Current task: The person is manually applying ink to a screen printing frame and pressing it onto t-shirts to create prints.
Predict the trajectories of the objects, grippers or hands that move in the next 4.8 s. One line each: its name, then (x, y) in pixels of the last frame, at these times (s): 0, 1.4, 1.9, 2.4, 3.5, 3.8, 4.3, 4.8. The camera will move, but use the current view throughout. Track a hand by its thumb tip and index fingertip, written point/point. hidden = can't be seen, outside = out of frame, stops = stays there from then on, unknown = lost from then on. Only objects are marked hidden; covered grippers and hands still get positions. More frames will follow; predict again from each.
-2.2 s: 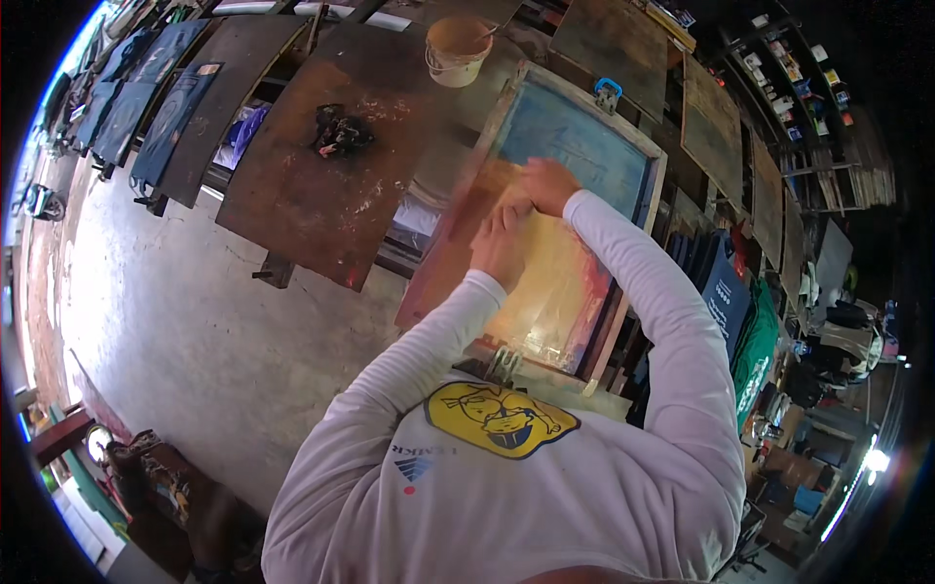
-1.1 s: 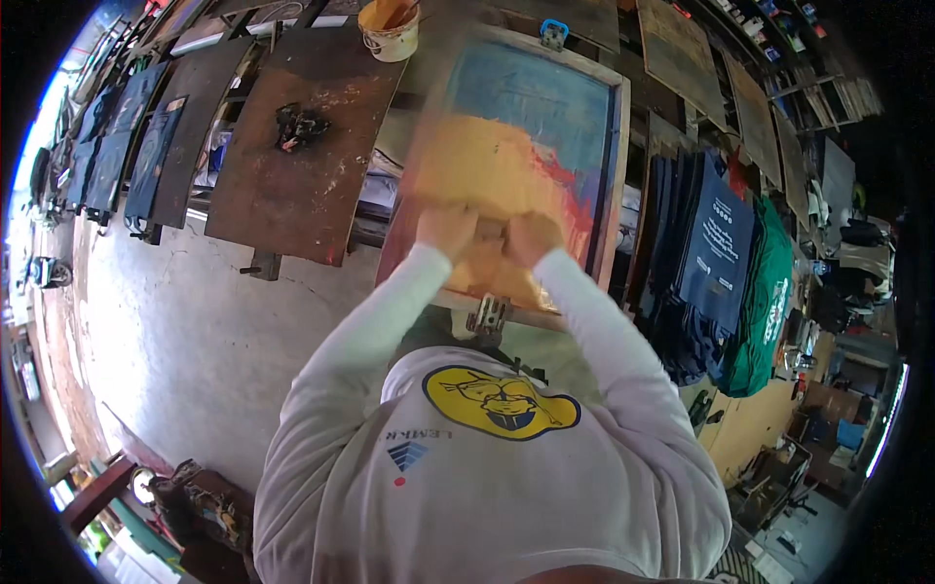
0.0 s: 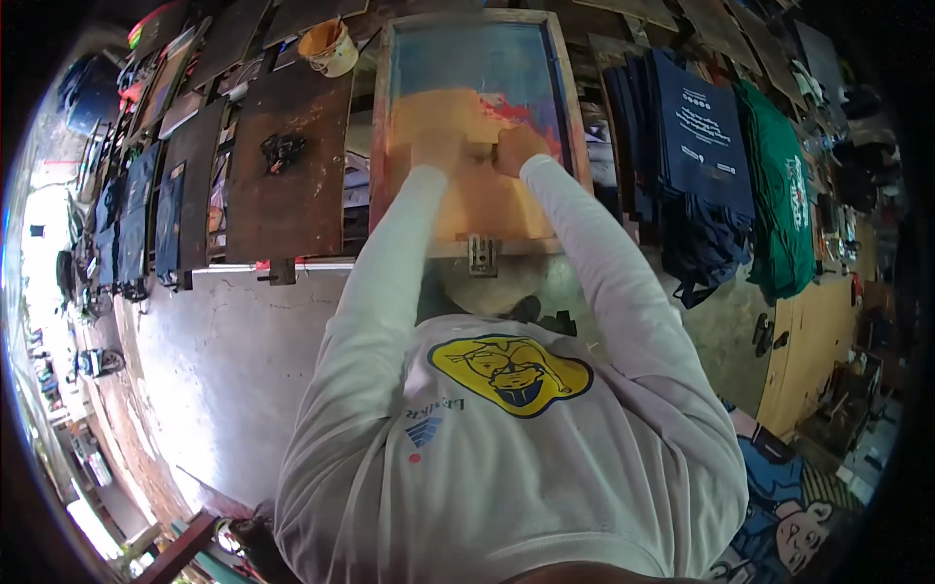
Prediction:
wooden squeegee: (479, 152) (520, 178) (450, 177) (491, 162) (450, 153) (458, 131) (451, 166) (448, 166)
left hand: (468, 161)/(455, 147) (514, 176)/(520, 163) (444, 174)/(455, 158) (486, 160)/(494, 149) (422, 135)/(430, 128) (360, 64)/(362, 57) (428, 170)/(425, 159) (430, 156)/(433, 150)
right hand: (497, 156)/(508, 148) (512, 202)/(520, 195) (447, 201)/(458, 195) (490, 183)/(499, 179) (462, 179)/(466, 164) (478, 144)/(471, 131) (454, 171)/(453, 162) (461, 169)/(465, 158)

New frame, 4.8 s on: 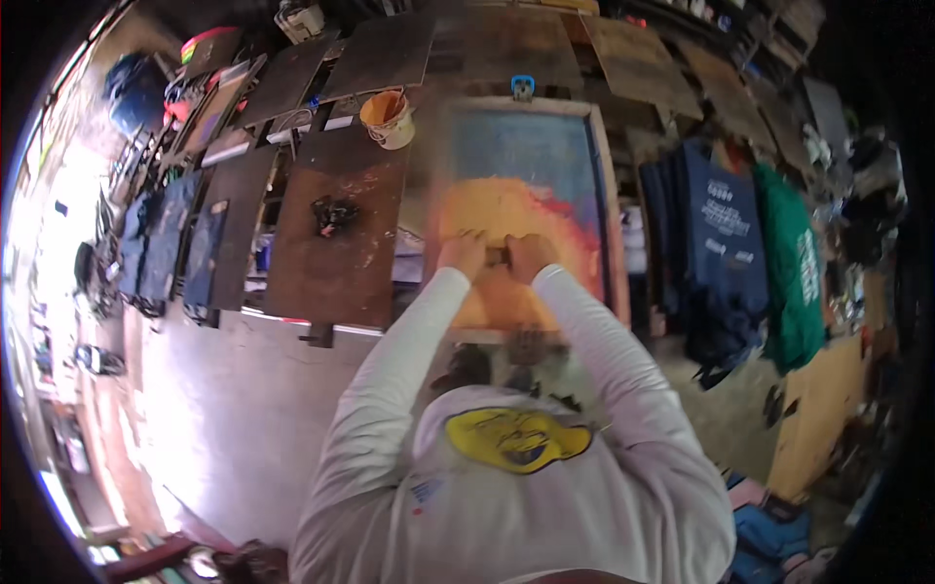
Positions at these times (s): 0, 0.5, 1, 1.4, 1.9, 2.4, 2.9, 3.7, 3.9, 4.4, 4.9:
wooden squeegee: (497, 255) (496, 194) (494, 227) (497, 240) (513, 206) (509, 266) (508, 242) (518, 244) (510, 269) (497, 242) (486, 180)
left hand: (481, 244)/(483, 238) (489, 197)/(482, 185) (491, 233)/(485, 214) (483, 245)/(480, 229) (523, 198)/(527, 187) (496, 273)/(493, 257) (498, 250)/(487, 234) (507, 247)/(504, 232) (493, 282)/(492, 272) (480, 249)/(471, 236) (479, 183)/(470, 176)
right hand: (509, 260)/(513, 249) (509, 200)/(510, 196) (510, 233)/(514, 230) (510, 246)/(515, 242) (523, 220)/(531, 216) (522, 275)/(527, 272) (521, 247)/(525, 241) (529, 252)/(536, 243) (524, 283)/(531, 277) (510, 239)/(515, 235) (497, 189)/(502, 180)

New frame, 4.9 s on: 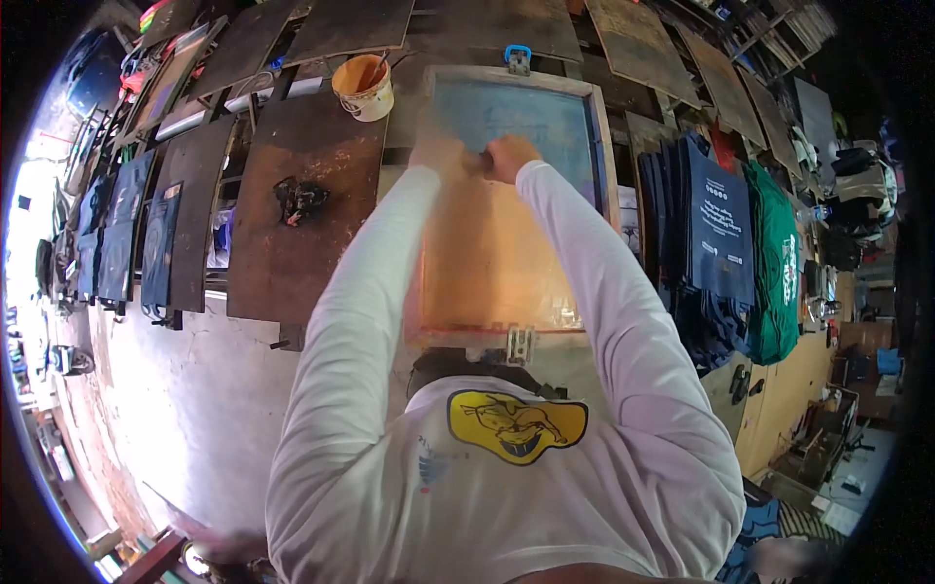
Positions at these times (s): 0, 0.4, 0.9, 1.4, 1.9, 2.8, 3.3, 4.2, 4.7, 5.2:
wooden squeegee: (476, 162) (484, 284) (474, 290) (514, 259) (471, 283) (456, 268) (449, 262) (524, 261) (468, 265) (557, 266)
left hand: (469, 166)/(458, 156) (466, 280)/(466, 260) (454, 288)/(454, 272) (493, 259)/(491, 247) (474, 266)/(477, 258) (454, 252)/(463, 251) (446, 250)/(464, 254) (519, 249)/(533, 240) (468, 246)/(477, 246) (551, 249)/(558, 246)
right hand: (488, 172)/(493, 162) (494, 288)/(503, 282) (496, 294)/(498, 288) (528, 270)/(538, 263) (484, 299)/(490, 295) (454, 292)/(462, 292) (440, 291)/(459, 284) (512, 284)/(525, 277) (460, 294)/(468, 280) (551, 290)/(560, 288)

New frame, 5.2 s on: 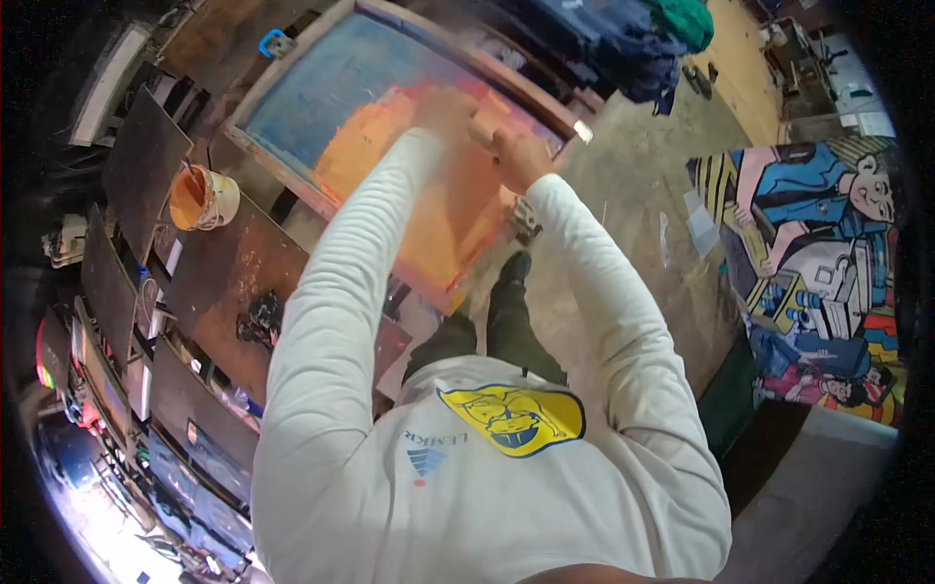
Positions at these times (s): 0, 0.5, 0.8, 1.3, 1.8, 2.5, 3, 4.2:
wooden squeegee: (481, 134) (432, 203) (502, 116) (428, 214) (489, 117) (508, 119) (417, 203) (449, 242)
left hand: (462, 128)/(463, 121) (415, 188)/(419, 182) (486, 107)/(490, 103) (411, 201)/(415, 194) (480, 114)/(480, 106) (490, 114)/(495, 108) (402, 196)/(404, 188) (439, 265)/(423, 243)
right hand: (497, 156)/(502, 146) (453, 224)/(456, 208) (514, 141)/(518, 131) (446, 232)/(450, 217) (498, 135)/(505, 126) (516, 138)/(524, 132) (436, 222)/(436, 210) (469, 227)/(459, 224)

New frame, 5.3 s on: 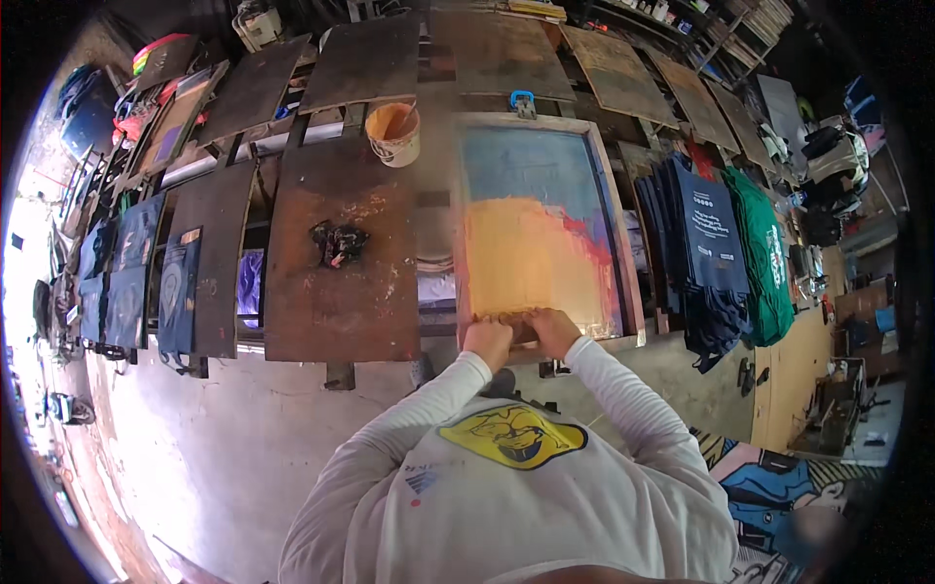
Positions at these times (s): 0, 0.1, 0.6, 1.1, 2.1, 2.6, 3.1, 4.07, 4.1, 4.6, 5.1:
wooden squeegee: (519, 327) (523, 328) (514, 281) (499, 316) (597, 270) (615, 300) stops
wooden screen printing frame: (538, 228) (538, 228) (538, 228) (538, 228) (550, 245) (543, 235) stops
left hand: (499, 340)/(499, 336) (501, 339)/(505, 331) (500, 291)/(508, 275) (476, 322)/(486, 300) (492, 353)/(477, 336) (507, 366)/(500, 358) (470, 417)/(469, 398) (669, 407)/(682, 372) (670, 403)/(681, 369) (616, 328)/(591, 291) (678, 295)/(674, 260)
right hand: (529, 341)/(525, 322) (538, 340)/(535, 325) (531, 291)/(524, 277) (516, 319)/(518, 313) (598, 303)/(605, 288) (625, 308)/(637, 292) (584, 393)/(589, 376) (718, 412)/(737, 390) (722, 407)/(741, 386) (712, 363)/(723, 325) (725, 298)/(736, 267)

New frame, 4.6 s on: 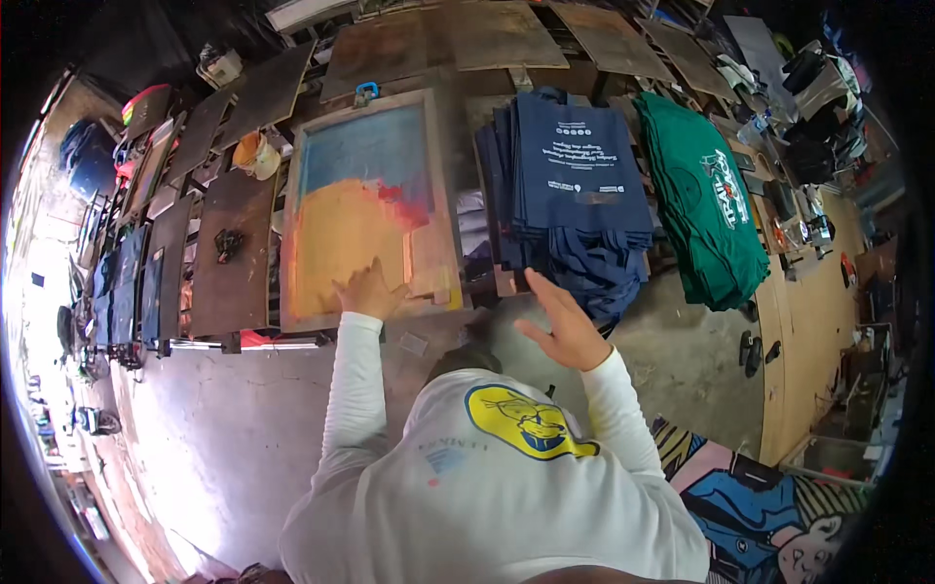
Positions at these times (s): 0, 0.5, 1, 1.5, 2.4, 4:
left hand: (405, 288)/(371, 252) (481, 242)/(468, 201) (373, 288)/(366, 287) (341, 340)/(339, 340) (293, 259)/(296, 271) (316, 261)/(316, 264)
right hand: (523, 327)/(533, 272) (545, 234)/(562, 189) (519, 254)/(512, 243) (464, 270)/(455, 254) (463, 223)/(457, 217) (278, 221)/(293, 216)

